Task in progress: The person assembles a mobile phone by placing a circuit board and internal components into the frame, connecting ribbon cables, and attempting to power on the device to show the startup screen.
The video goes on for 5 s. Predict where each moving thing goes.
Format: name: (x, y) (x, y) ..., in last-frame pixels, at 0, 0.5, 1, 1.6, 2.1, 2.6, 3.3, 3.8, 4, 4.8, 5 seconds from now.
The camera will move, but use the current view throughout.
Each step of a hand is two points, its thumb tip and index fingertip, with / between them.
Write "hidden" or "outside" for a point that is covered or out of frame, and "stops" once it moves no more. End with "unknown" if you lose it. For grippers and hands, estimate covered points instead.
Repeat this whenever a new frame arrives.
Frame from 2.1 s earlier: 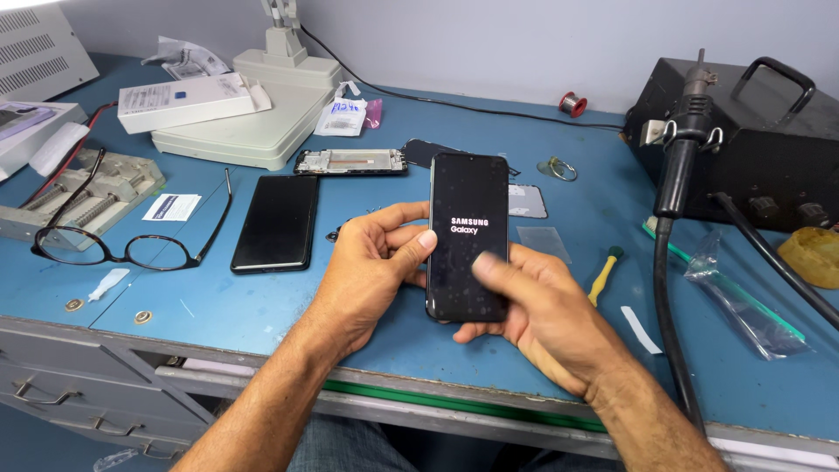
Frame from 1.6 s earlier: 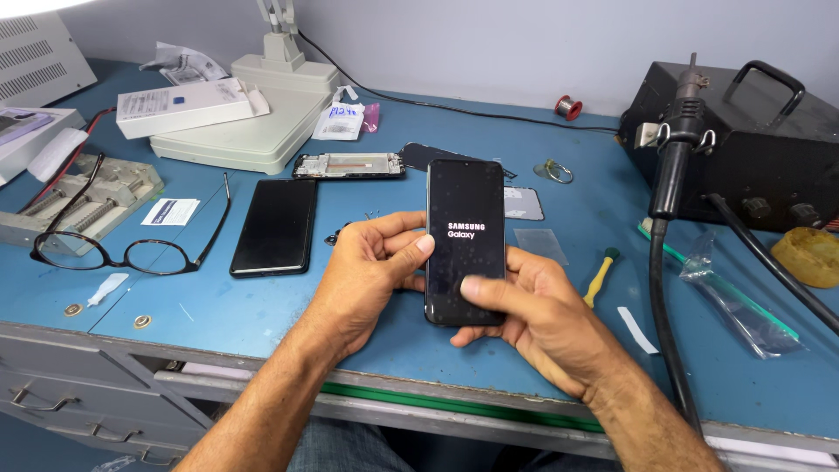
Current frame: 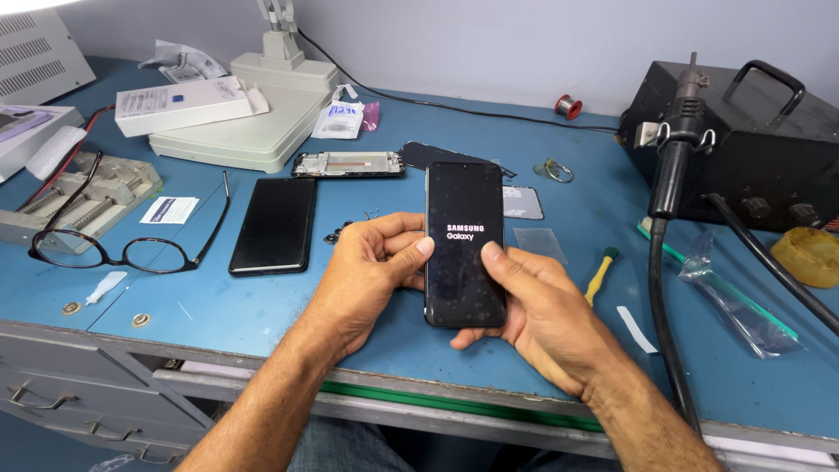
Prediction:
Samsung Galaxy smartphone: (465, 244) (464, 244) (471, 243) (480, 238) (458, 218) (458, 224) (464, 245) (477, 244) stops
small flex cable: (371, 214) (371, 214) (371, 214) (371, 214) (371, 214) (371, 214) (371, 214) (369, 219) (372, 209) (389, 152) (391, 153)
left hand: (432, 241)/(449, 225) (430, 242)/(447, 226) (440, 246)/(449, 222) (448, 246)/(464, 236) (454, 252)/(464, 258) (457, 256)/(465, 270) (435, 232)/(451, 223) (365, 216)/(349, 195) (358, 212)/(357, 196) (378, 158)/(367, 123) (380, 159)/(369, 126)
right hand: (488, 246)/(445, 265) (468, 284)/(447, 271) (487, 254)/(453, 276) (519, 245)/(474, 252) (460, 253)/(443, 208) (463, 261)/(454, 244) (466, 245)/(468, 263) (490, 245)/(476, 259) stops

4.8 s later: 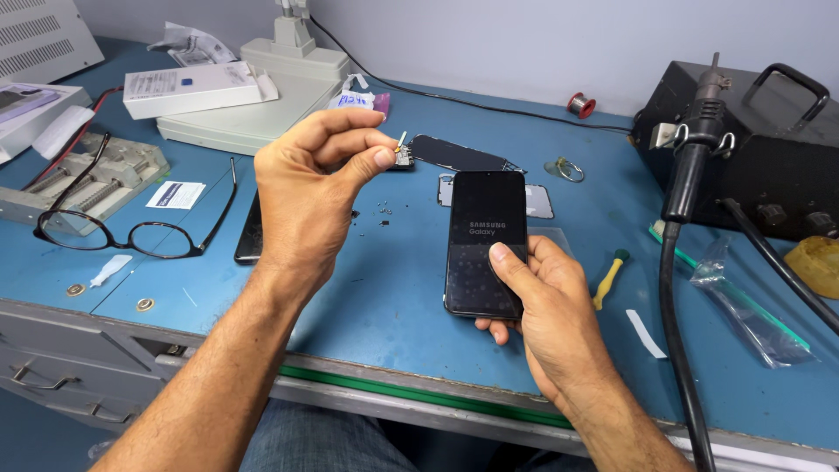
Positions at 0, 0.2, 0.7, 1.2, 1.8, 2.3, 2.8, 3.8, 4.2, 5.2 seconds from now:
Samsung Galaxy smartphone: (486, 244) (485, 244) (488, 245) (491, 235) (465, 242) (474, 237) stops
small flex cable: (400, 144) (401, 145) (374, 178) (352, 206) stops
left hand: (388, 150)/(378, 114) (390, 152)/(379, 117) (343, 174)/(364, 155) (436, 222)/(467, 238) (429, 228)/(459, 230) (435, 230)/(463, 220) stops
right hand: (497, 246)/(484, 260) (497, 247)/(484, 261) (499, 246)/(484, 255) (510, 236)/(486, 248) (480, 280)/(464, 255) (522, 234)/(473, 247) (500, 259)/(510, 226) (467, 282)/(490, 234) (502, 249)/(488, 236) (506, 247)/(485, 242)

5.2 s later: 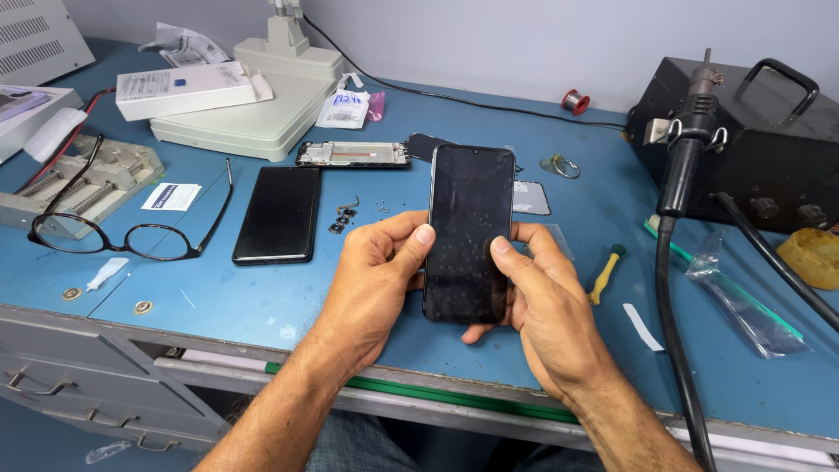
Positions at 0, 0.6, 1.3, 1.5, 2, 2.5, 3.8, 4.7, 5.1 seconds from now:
left hand: (430, 227)/(458, 216) (427, 226)/(457, 218) (427, 225)/(456, 229) (425, 225)/(453, 224) (428, 228)/(455, 221) (428, 229)/(454, 217) (426, 226)/(454, 227) (425, 224)/(455, 242) (426, 226)/(456, 241)
right hand: (504, 243)/(483, 238) (467, 288)/(482, 235) (515, 243)/(476, 237) (518, 245)/(494, 231) (526, 251)/(532, 206) (474, 285)/(474, 232) (499, 267)/(512, 216) (503, 266)/(493, 235) (507, 267)/(510, 226)

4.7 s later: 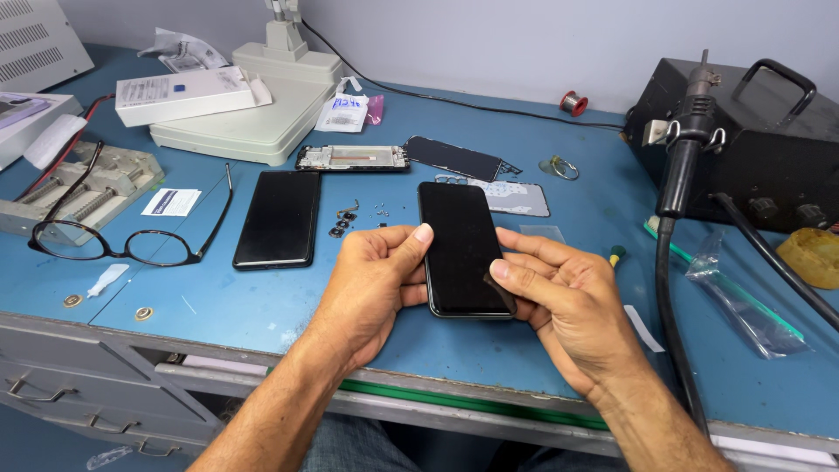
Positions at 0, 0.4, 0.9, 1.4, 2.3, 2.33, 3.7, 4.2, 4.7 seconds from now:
Samsung Galaxy smartphone: (465, 249) (467, 245) (439, 197) (433, 211) (411, 212) (411, 213) (416, 251) (425, 258) (433, 247)
green phone rear frame with orange coil: hidden hidden (438, 185) (436, 202) (406, 201) (406, 202) (404, 235) (406, 242) (428, 242)
left hand: (425, 227)/(455, 245) (426, 229)/(456, 244) (448, 184)/(458, 193) (438, 191)/(445, 206) (410, 207)/(425, 184) (411, 209)/(425, 182) (447, 296)/(452, 225) (449, 301)/(450, 223) (444, 288)/(442, 220)
right hand: (503, 269)/(493, 238) (507, 269)/(510, 228) (483, 251)/(485, 182) (486, 279)/(474, 242) (489, 268)/(487, 230) (483, 273)/(481, 230) (418, 242)/(411, 231) (423, 239)/(413, 239) (462, 313)/(472, 214)

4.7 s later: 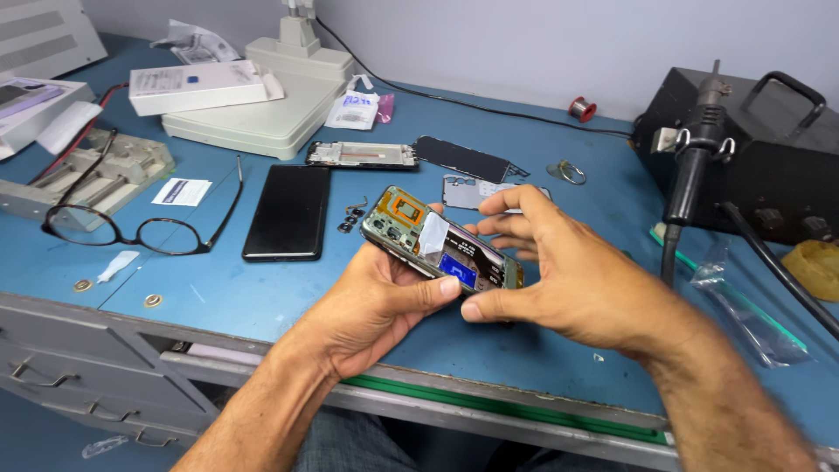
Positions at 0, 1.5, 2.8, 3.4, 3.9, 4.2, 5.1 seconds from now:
Samsung Galaxy smartphone: (443, 245) (458, 248) (455, 248) (458, 251) (459, 255) (459, 258) (452, 254)
green phone rear frame with orange coil: (442, 239) (537, 233) stops
left hand: (454, 286)/(453, 218) (423, 222)/(450, 210) (478, 310)/(452, 190) (478, 317)/(448, 188) (479, 323)/(451, 197) (479, 327)/(446, 201) (471, 320)/(437, 201)
right hand: (470, 312)/(482, 214) (531, 262)/(515, 266) (516, 283)/(514, 290) (516, 282)/(516, 292) (514, 275)/(508, 282) (511, 273)/(511, 280) (505, 276)/(499, 277)

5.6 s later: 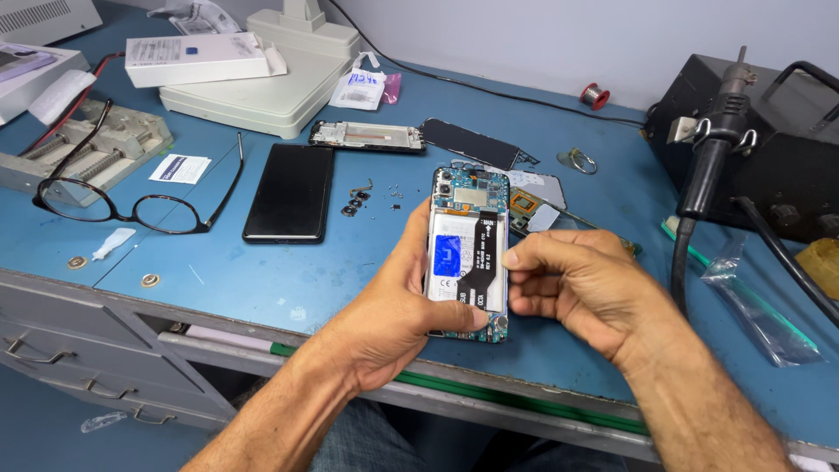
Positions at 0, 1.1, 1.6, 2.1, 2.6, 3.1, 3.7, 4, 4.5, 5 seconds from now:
Samsung Galaxy smartphone: (468, 253) (469, 259) (455, 246) (456, 245) (458, 247) (467, 257) (467, 254) (456, 244) (442, 229) (449, 234)
left hand: (483, 323)/(457, 191) (486, 320)/(463, 201) (480, 308)/(439, 189) (479, 309)/(436, 185) (479, 316)/(439, 184) (482, 324)/(450, 190) (481, 324)/(452, 186) (476, 308)/(436, 183) (465, 311)/(407, 168) (473, 307)/(416, 167)
right hand: (515, 254)/(515, 260) (522, 220)/(516, 241) (513, 279)/(508, 290) (512, 285)/(512, 297) (507, 275)/(513, 288) (514, 224)/(520, 231) (514, 210)/(514, 215) (525, 224)/(519, 236) (501, 282)/(487, 281) (507, 284)/(489, 281)

